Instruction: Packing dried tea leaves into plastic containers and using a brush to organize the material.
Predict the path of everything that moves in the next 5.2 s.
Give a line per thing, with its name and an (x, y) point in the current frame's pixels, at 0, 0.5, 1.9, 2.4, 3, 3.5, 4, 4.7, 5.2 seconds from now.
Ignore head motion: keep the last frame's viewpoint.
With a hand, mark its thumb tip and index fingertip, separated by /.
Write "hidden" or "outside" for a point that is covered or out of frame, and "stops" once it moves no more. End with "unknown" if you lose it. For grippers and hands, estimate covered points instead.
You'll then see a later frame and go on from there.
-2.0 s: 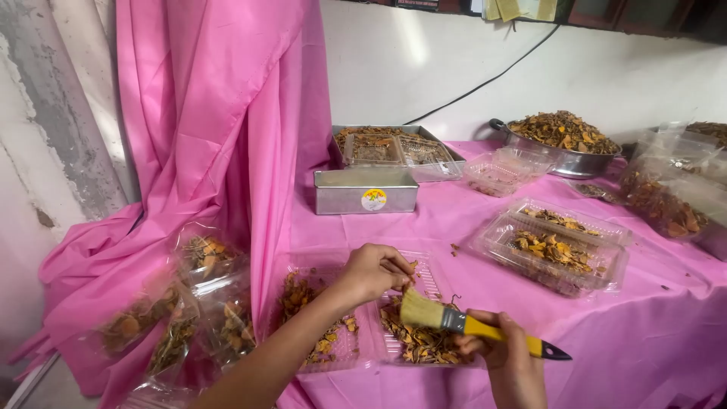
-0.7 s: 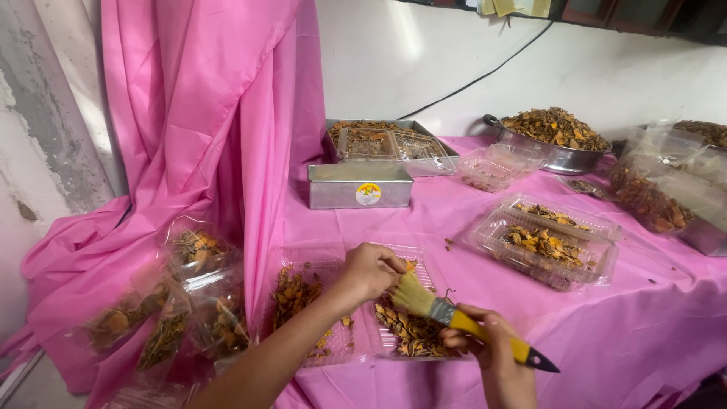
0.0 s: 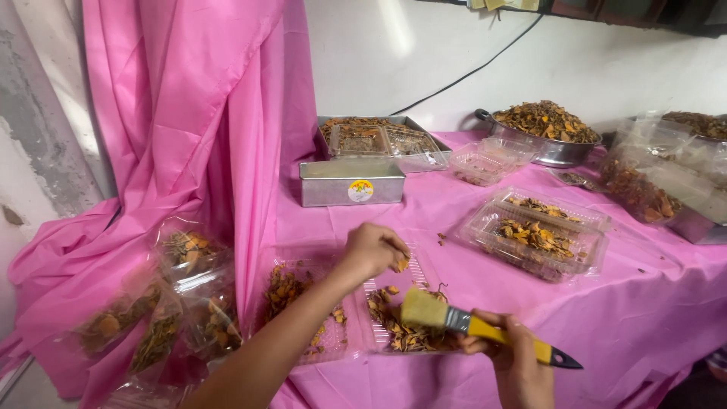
yellow-handled paintbrush: (477, 326) (515, 338) (534, 335) (506, 334) (497, 329) (513, 319) (550, 345) (545, 350) (496, 325)
dried orange tea piece: hidden hidden hidden (423, 296) (423, 287) (449, 285) hidden hidden hidden
left hand: (399, 257)/(409, 256) (390, 302)/(394, 295) (433, 319)/(439, 299) (416, 297)/(422, 291) (420, 288)/(427, 275) (440, 283)/(443, 268) (397, 238)/(407, 241) (424, 303)/(422, 303) (418, 289)/(419, 292)
right hand: (510, 321)/(476, 314) (549, 335)/(517, 326) (565, 342)/(536, 325) (535, 335)/(506, 321) (524, 330)/(495, 320) (537, 321)/(511, 305) (582, 351)/(551, 336) (577, 355)/(547, 339) (522, 324)/(494, 315)

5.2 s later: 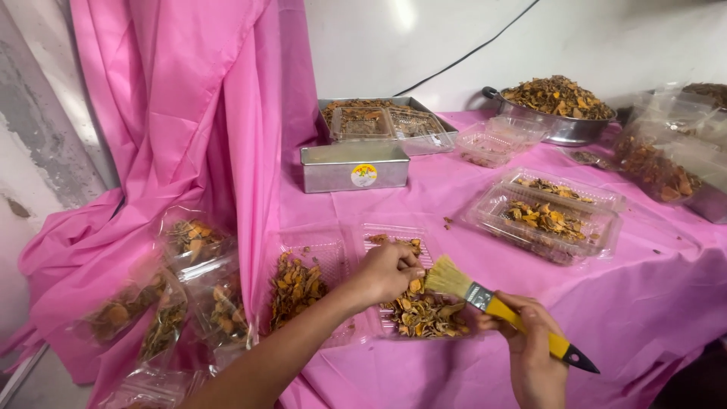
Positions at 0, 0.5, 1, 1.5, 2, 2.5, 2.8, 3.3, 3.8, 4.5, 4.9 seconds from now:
yellow-handled paintbrush: (500, 309) (479, 316) (553, 322) (535, 326) (491, 324) (537, 315) (543, 321) (512, 306) (511, 315) (512, 326) (497, 310)
dried orange tea piece: (417, 279) (412, 260) hidden hidden hidden hidden hidden hidden hidden hidden hidden
left hand: (421, 274)/(422, 278) (416, 262)/(418, 266) (389, 230)/(408, 227) (419, 286)/(427, 285) (448, 266)/(446, 259) (400, 238)/(410, 225) (415, 285)/(426, 284) (443, 261)/(444, 261) (446, 261)/(448, 259) (400, 303)/(399, 304) (419, 281)/(417, 281)
right hand: (526, 308)/(498, 299) (507, 313)/(473, 307) (587, 327)/(558, 312) (565, 328)/(536, 315) (520, 324)/(487, 314) (570, 324)/(540, 306) (575, 329)/(548, 309) (541, 311)/(517, 294) (537, 315)/(507, 306) (541, 324)/(508, 314) (526, 310)/(497, 297)

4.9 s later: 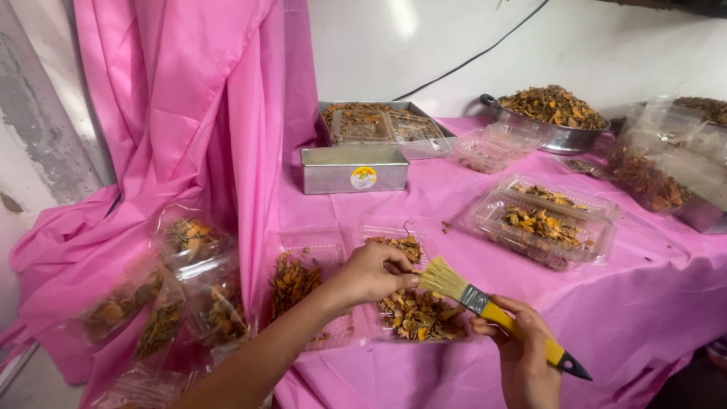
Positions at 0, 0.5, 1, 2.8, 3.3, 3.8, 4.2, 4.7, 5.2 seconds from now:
yellow-handled paintbrush: (494, 312) (525, 313) (518, 328) (426, 239) (410, 223) (451, 252) (573, 301) outside (543, 347)
left hand: (418, 282)/(416, 282) (393, 241)/(389, 228) (397, 306)/(402, 298) (414, 277)/(410, 265) (401, 259)/(395, 251) (431, 279)/(435, 276) (405, 316)/(421, 288) (394, 291)/(404, 285) (411, 290)/(409, 279)
right hand: (522, 313)/(493, 300) (554, 317)/(527, 300) (548, 329)/(517, 316) unknown

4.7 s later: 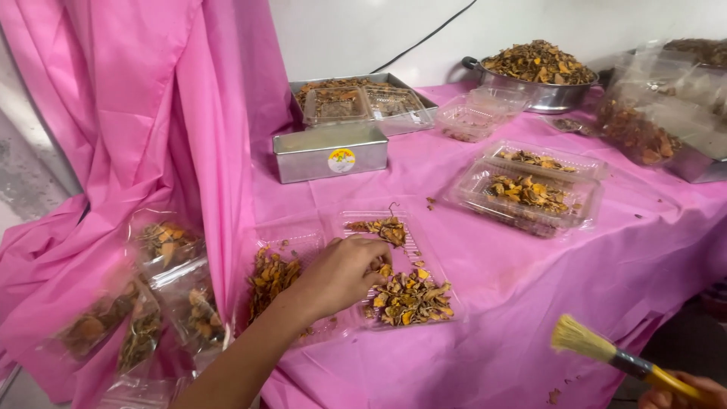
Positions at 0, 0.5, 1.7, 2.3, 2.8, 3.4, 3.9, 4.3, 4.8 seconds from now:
yellow-handled paintbrush: (652, 374) (536, 317) (537, 305) (517, 307) (488, 294) (463, 285) (475, 260) (503, 273) (531, 289)
dried orange tea piece: (384, 270) (393, 261) (386, 202) hidden hidden hidden hidden hidden hidden
left hand: (379, 277)/(389, 269) (396, 274)/(394, 263) (386, 206)/(381, 205) (378, 284)/(390, 281) (395, 305)/(406, 283) (394, 251)/(398, 243) (396, 250)/(404, 236) (369, 218)/(375, 203) (418, 318)/(440, 291)
right hand: (678, 365)/(638, 382) (583, 351)/(568, 327) (591, 339)/(559, 308) (570, 332)/(541, 318) (535, 321)/(505, 298) (516, 314)/(486, 290) (509, 291)/(486, 271) (538, 302)/(519, 278) (574, 322)/(551, 294)

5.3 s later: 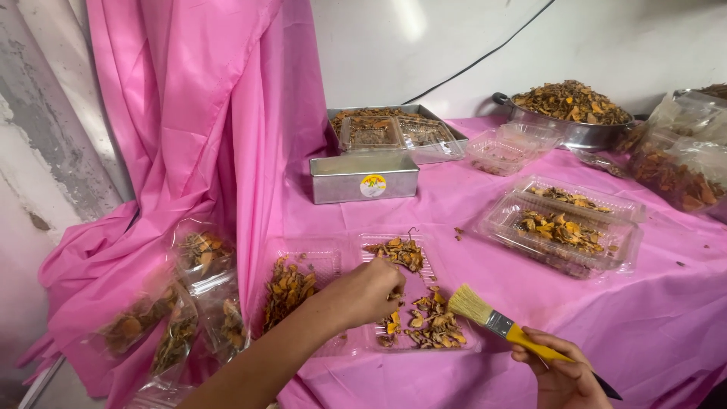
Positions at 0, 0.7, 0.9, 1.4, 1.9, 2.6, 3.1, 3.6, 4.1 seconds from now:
yellow-handled paintbrush: (519, 335) (483, 298) (513, 291) (540, 314) (518, 328) (522, 313) (548, 332) (545, 339) (524, 336)
left hand: (393, 301)/(390, 311) (418, 268)/(418, 256) (406, 242)/(408, 237) (411, 283)/(422, 276) (424, 310)/(429, 303) (422, 262)/(423, 253) (424, 274)/(426, 273) (450, 351)/(466, 334) (432, 305)/(432, 290)
right hand: (561, 367)/(536, 342) (526, 324)/(498, 302) (548, 323)/(529, 300) (582, 352)/(558, 321) (565, 358)/(534, 331) (559, 347)/(537, 321) (595, 368)/(567, 339) (591, 374)/(567, 347) (570, 367)/(539, 340)

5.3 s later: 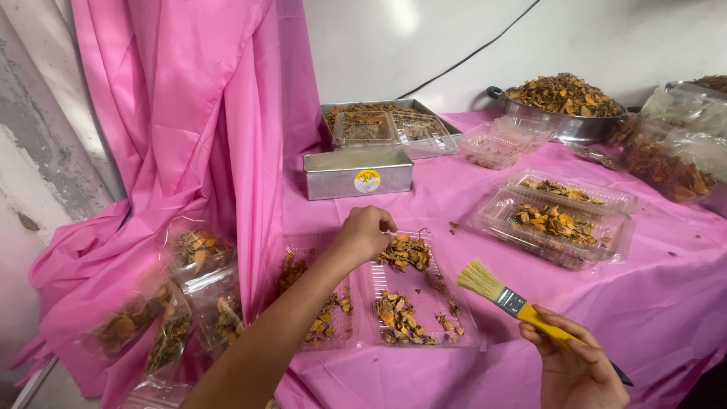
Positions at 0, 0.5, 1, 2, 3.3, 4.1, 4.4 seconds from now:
yellow-handled paintbrush: (529, 315) (529, 324) (500, 322) (544, 320) hidden (418, 258) (418, 258)
empty clear plastic clamshell container: (394, 130) (394, 130) (394, 130) (394, 130) (394, 130) (345, 115) (362, 185)
left hand: (391, 240)/(397, 235) (389, 327)/(412, 334) (413, 279)/(412, 268) (405, 232)/(397, 234) (251, 222)/(258, 216) (221, 209)/(217, 191) (267, 210)/(237, 154)
right hand: (579, 351)/(551, 323) (577, 360)/(546, 330) (545, 355)/(515, 327) (593, 354)/(569, 338) (373, 169)/(360, 159) (358, 104)/(357, 104) (372, 166)/(362, 171)

